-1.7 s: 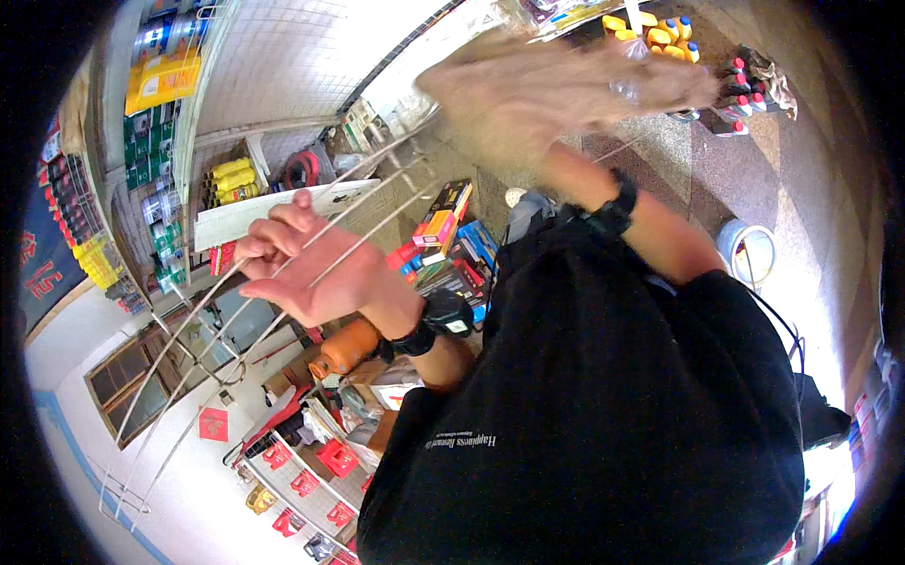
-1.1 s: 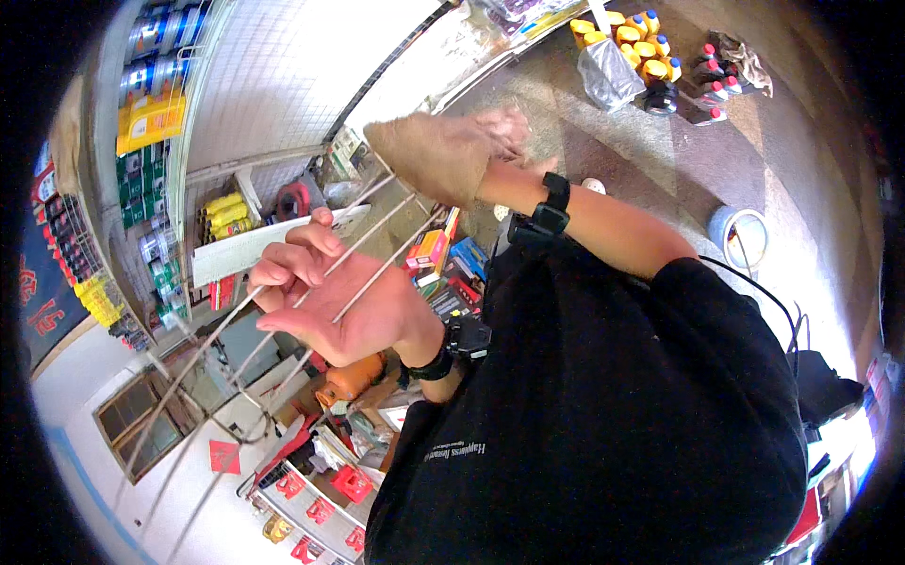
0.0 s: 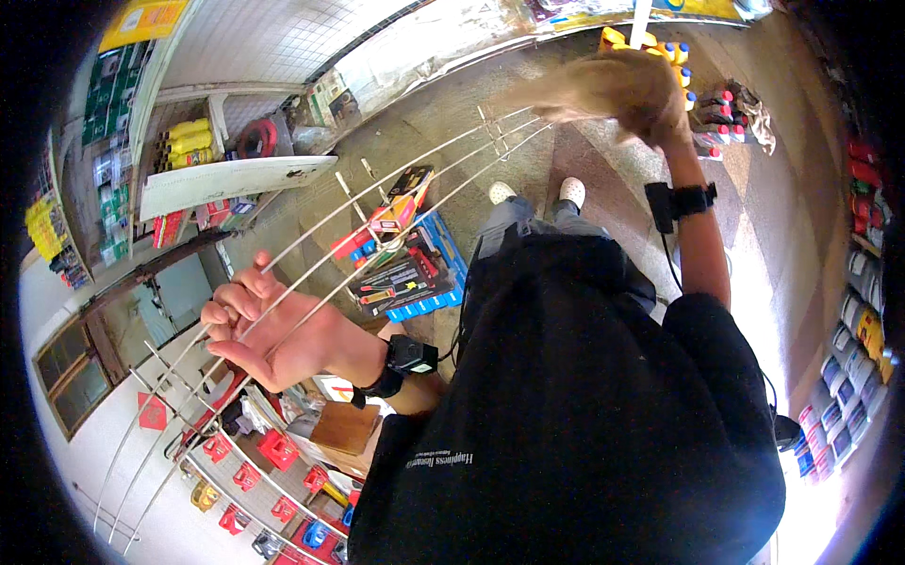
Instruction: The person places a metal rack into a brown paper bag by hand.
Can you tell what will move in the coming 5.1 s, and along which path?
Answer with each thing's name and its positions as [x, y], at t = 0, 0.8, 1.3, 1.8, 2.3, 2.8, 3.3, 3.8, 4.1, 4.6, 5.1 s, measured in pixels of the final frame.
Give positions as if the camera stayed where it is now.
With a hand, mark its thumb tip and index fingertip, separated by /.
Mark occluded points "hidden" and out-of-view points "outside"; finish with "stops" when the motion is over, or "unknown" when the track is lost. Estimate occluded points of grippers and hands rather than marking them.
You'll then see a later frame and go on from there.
long white wire rack: [375, 219] [292, 194] [305, 187] [348, 56] [345, 38] [198, 109] [190, 155] [217, 128] [213, 133] [270, 102] [204, 139]
brown cleaning cloth: [615, 92] [456, 106] [347, 93] [261, 57] [259, 79] [248, 115] [272, 91] [286, 151] [234, 159] [346, 120] [378, 115]
left hand: [205, 352]/[220, 319] [218, 347]/[220, 339] [268, 326]/[265, 306] [313, 236]/[336, 204] [344, 197]/[364, 186] [168, 200]/[151, 153] [184, 130]/[189, 126] [219, 90]/[196, 115] [228, 92]/[205, 112] [253, 110]/[242, 115] [207, 129]/[212, 124]
right hand: [618, 91]/[613, 78] [446, 127]/[448, 68] [322, 74]/[326, 66] outside/[246, 13] [259, 47]/[243, 45] [230, 125]/[213, 107] [258, 103]/[256, 94] [280, 174]/[264, 145] [219, 162]/[209, 143] [319, 142]/[317, 119] [350, 128]/[355, 113]

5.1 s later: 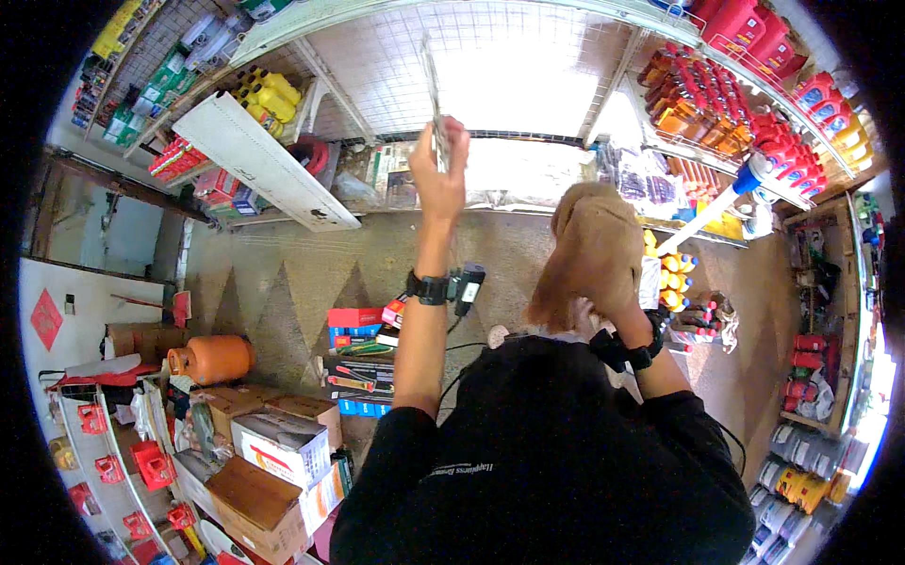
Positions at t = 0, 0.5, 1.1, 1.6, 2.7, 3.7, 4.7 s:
long white wire rack: [440, 134] [475, 159] [506, 168] [495, 164] [533, 186] [521, 206] [522, 193]
brown cleaning cloth: [591, 254] [539, 199] [559, 197] [567, 195] [593, 193] [569, 183] [601, 187]
left hand: [463, 131]/[460, 131] [496, 173]/[506, 157] [507, 199]/[515, 185] [515, 183]/[520, 178] [537, 216]/[531, 202] [535, 232]/[533, 213] [536, 224]/[543, 219]
right hand: [558, 247]/[567, 237] [508, 237]/[503, 203] [520, 204]/[512, 180] [548, 185]/[550, 157] [556, 191]/[563, 169] [550, 211]/[552, 182] [578, 166]/[594, 131]

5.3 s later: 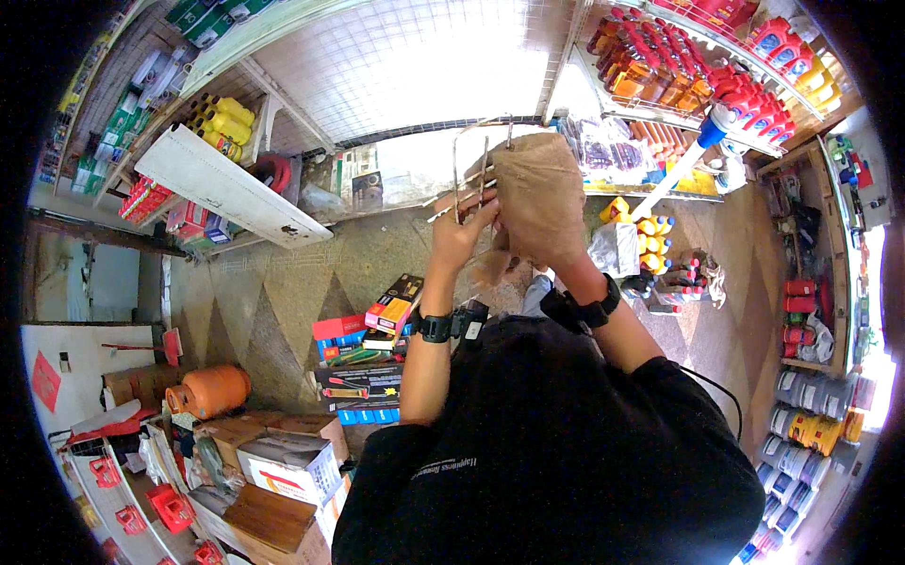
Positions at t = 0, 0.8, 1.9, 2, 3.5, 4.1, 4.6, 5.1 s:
long white wire rack: [481, 181] [482, 189] [458, 174] [455, 174] [457, 164] [459, 159] [425, 173] [413, 199]
brown cleaning cloth: [539, 198] [538, 211] [510, 235] [511, 235] [534, 225] [527, 241] [545, 255] [553, 221]
left hand: [494, 206]/[492, 194] [491, 212]/[486, 197] [475, 209]/[471, 190] [475, 209]/[470, 190] [481, 192]/[466, 166] [491, 207]/[477, 172] [461, 170]/[470, 165] [372, 164]/[404, 143]
right hand: [501, 197]/[499, 177] [503, 195]/[507, 182] [488, 257]/[476, 231] [492, 258]/[479, 225] [507, 209]/[501, 189] [503, 220]/[505, 208] [523, 284]/[492, 223] [532, 201]/[526, 180]

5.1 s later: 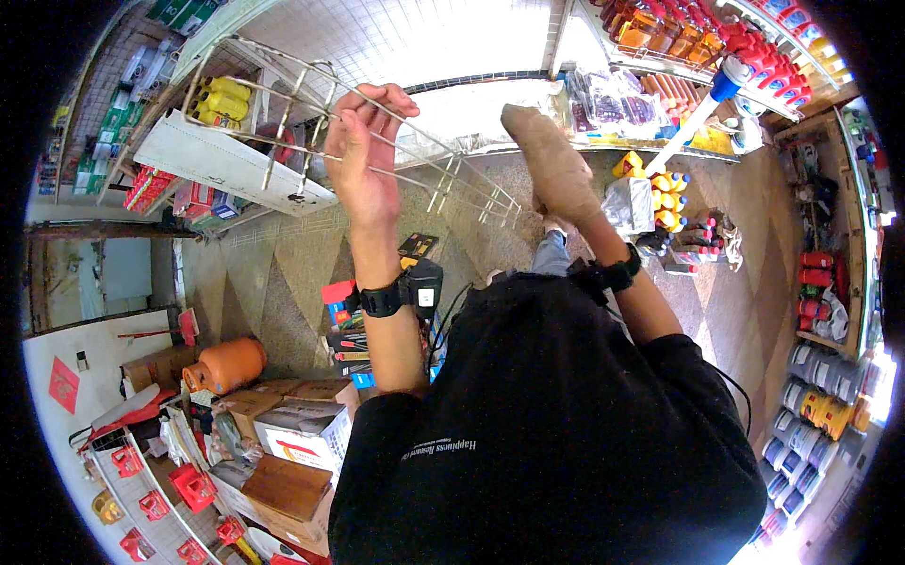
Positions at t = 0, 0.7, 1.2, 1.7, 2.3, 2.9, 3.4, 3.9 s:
long white wire rack: [389, 145] [341, 232] [374, 218] [451, 159] [472, 134] [536, 148] [561, 156] hidden
brown cleaning cloth: [552, 165] [440, 175] [454, 172] [481, 141] [503, 154] [534, 146] [553, 135] [568, 133]
left hand: [342, 113]/[377, 90] [254, 321]/[315, 188] [288, 258]/[316, 197] [495, 109]/[455, 87] [562, 30]/[432, 20] [575, 80]/[571, 81] [591, 114]/[589, 100] [624, 110]/[613, 98]
right hand: [527, 145]/[520, 123] [423, 141]/[418, 148] [432, 153]/[429, 146] [458, 136]/[453, 135] [484, 158]/[475, 157] [511, 147]/[505, 143] [554, 153]/[544, 151] [580, 148]/[559, 136]

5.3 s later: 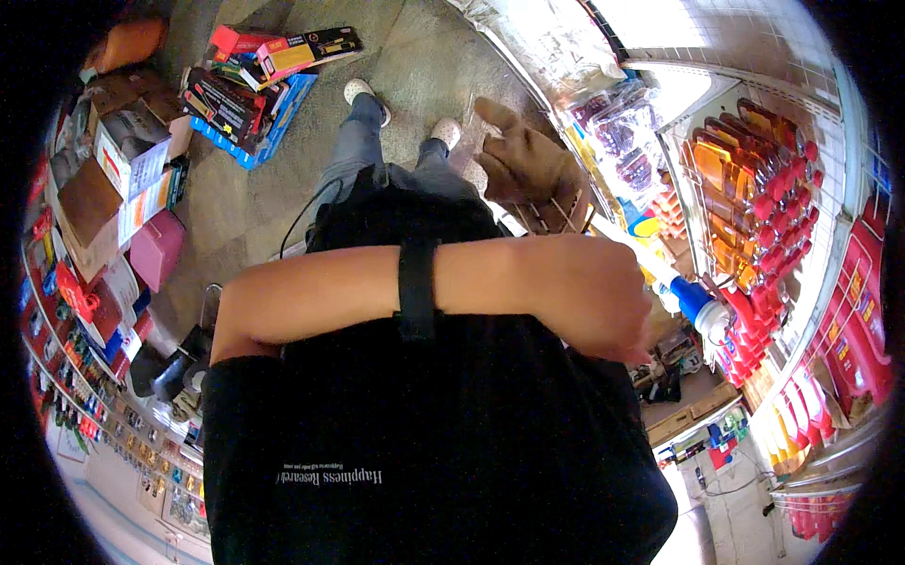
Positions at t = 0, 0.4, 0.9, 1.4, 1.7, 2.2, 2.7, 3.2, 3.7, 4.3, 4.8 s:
long white wire rack: [554, 216] [566, 209] [555, 196] [538, 162] [521, 142] hidden hidden hidden hidden hidden [462, 189]
brown cleaning cloth: [526, 160] [552, 175] [560, 151] [592, 151] [587, 128] [599, 152] [515, 195] [518, 216] [497, 243] [522, 242] [514, 240]
left hand: [632, 361]/[598, 323] [640, 351]/[610, 312] [639, 341]/[612, 296] [650, 324]/[619, 284] [660, 308]/[628, 267] [645, 229]/[654, 210] [577, 196]/[573, 188] [569, 216]/[565, 209] [515, 216]/[512, 214] [474, 260]/[489, 260] [475, 195]/[480, 190]
right hand: [468, 152]/[472, 131] [489, 134]/[494, 120] [521, 117]/[528, 110] [575, 105]/[580, 105] [596, 107]/[598, 110] [587, 155]/[587, 161] [510, 164]/[524, 155] [511, 182]/[526, 181] [466, 229]/[477, 195] [499, 231]/[502, 206] [466, 190]/[486, 169]

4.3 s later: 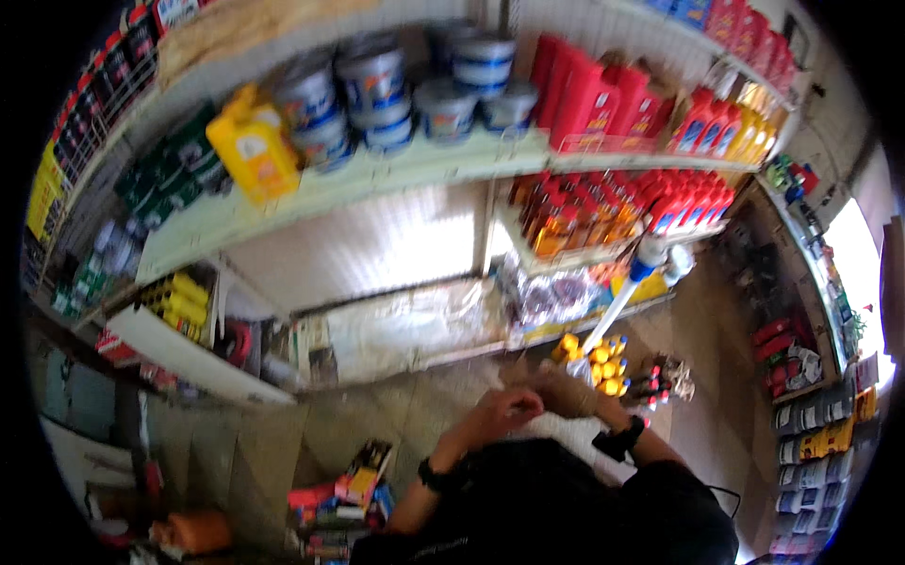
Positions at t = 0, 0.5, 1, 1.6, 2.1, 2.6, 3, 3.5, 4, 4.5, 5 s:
long white wire rack: hidden [493, 402] [484, 397] [432, 383] [385, 413] [384, 430] [405, 429] [419, 421] [431, 422] [430, 426] [427, 438]
brown cleaning cloth: [552, 391] [546, 395] [521, 400] [554, 374] [601, 378] [586, 394] [573, 399] [557, 400] [567, 380] [554, 225] [527, 224]
left hand: [534, 413]/[539, 406] [498, 398]/[497, 395] [493, 394]/[494, 393] [366, 359]/[372, 366] [289, 397]/[283, 392] [279, 441]/[277, 431] [295, 454]/[302, 444] [308, 455]/[318, 444] [325, 475]/[330, 464] [328, 486]/[331, 474] [339, 497]/[340, 485]
right hand: [541, 403]/[526, 396] [508, 411]/[501, 396] [503, 419]/[493, 397] [581, 346]/[584, 335] [584, 374]/[580, 367] [570, 402]/[568, 392] [561, 405]/[547, 390] [540, 402]/[537, 391] [561, 400]/[543, 390] [565, 229]/[558, 222] [548, 229]/[548, 227]

